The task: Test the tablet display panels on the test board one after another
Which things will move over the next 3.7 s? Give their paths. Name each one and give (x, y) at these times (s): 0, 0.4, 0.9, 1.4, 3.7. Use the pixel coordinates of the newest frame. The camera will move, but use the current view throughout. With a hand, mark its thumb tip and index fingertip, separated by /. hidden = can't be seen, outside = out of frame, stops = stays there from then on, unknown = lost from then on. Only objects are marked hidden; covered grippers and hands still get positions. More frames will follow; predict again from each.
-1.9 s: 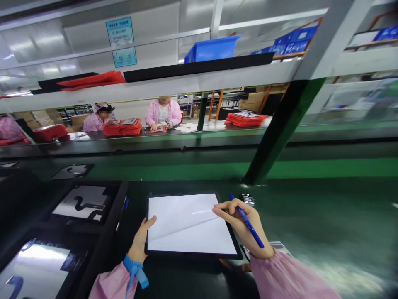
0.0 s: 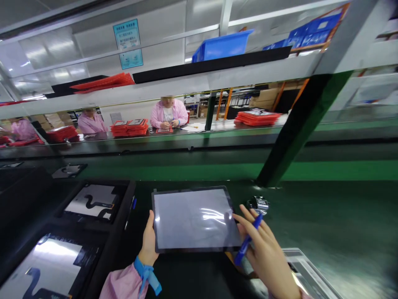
tablet display panel: (194, 219) (201, 219) (202, 219) (204, 219) (217, 283)
blue pen: (248, 239) (269, 255) (270, 259) (275, 261) outside
left hand: (153, 210)/(166, 209) (154, 211)/(164, 209) (154, 210)/(162, 208) (155, 210)/(162, 209) (165, 288)/(183, 279)
right hand: (244, 233)/(231, 216) (246, 236)/(244, 230) (247, 238)/(245, 233) (251, 239)/(246, 233) (313, 289)/(287, 277)

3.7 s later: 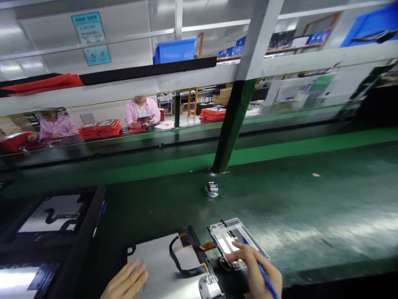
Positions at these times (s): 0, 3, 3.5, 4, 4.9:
tablet display panel: (167, 267) (150, 165) (139, 170) (126, 177) (126, 177)
tablet display panel: (22, 282) (22, 282) outside outside hidden
tablet display panel: (55, 213) (55, 213) (55, 213) (49, 228) (32, 215)
blue pen: (264, 274) (167, 177) (119, 205) (54, 243) (66, 220)
right hand: (238, 250)/(225, 246) (167, 170)/(158, 171) unknown

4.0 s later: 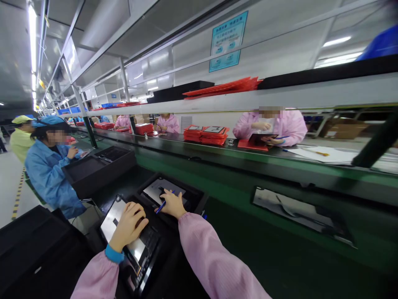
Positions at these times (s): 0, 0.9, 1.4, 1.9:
tablet display panel: (167, 195) (169, 182) (314, 270) (323, 279)
blue pen: (161, 207) (180, 199) outside outside
right hand: (157, 208)/(160, 199) (177, 191)/(175, 183) (346, 298)/(301, 267) outside

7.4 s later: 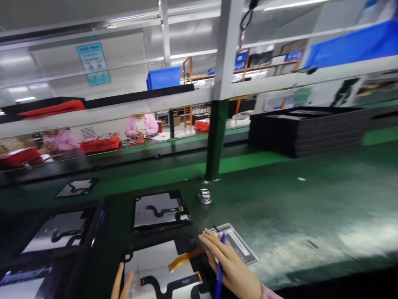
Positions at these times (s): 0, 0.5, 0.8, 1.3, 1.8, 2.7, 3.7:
tablet display panel: (163, 270) (167, 279) (171, 276) (171, 273) (170, 259) stops
blue pen: (220, 266) (205, 259) (200, 259) (195, 278) (204, 262) (205, 261) (199, 264)
right hand: (217, 255)/(199, 239) (196, 247)/(187, 244) (190, 247)/(181, 245) (177, 272)/(185, 272) (183, 246)/(186, 251) (184, 245)/(188, 250) (181, 251)/(180, 253)

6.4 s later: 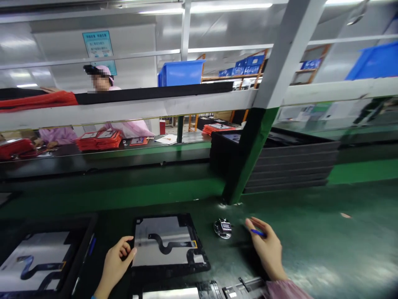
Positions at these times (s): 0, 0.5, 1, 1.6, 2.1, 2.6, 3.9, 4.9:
blue pen: (257, 233) (281, 248) (285, 250) (283, 249) (280, 247) (278, 246) (275, 245) hidden
stack of black foam trays: (277, 159) (277, 159) (277, 159) (277, 159) (277, 159) (277, 159) (277, 159) (223, 161)
left hand: (135, 248)/(133, 241) (132, 261)/(134, 243) (131, 263)/(135, 245) (131, 267)/(135, 248) (131, 268)/(135, 247) (132, 267)/(135, 248) (135, 223)/(137, 219) (166, 151)/(173, 167)
right hand: (246, 219)/(250, 219) (274, 229)/(265, 227) (275, 226)/(259, 228) (269, 225)/(262, 231) unknown

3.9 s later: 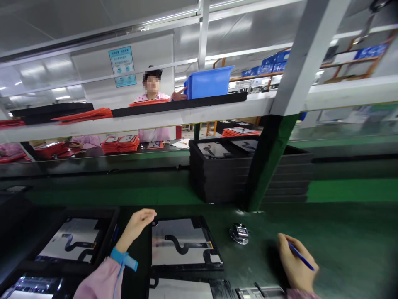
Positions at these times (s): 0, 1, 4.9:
blue pen: (300, 256) hidden (148, 163)
stack of black foam trays: (249, 170) (238, 167) (158, 187)
left hand: (155, 215)/(156, 213) (183, 154)/(190, 169) (120, 266)/(122, 254)

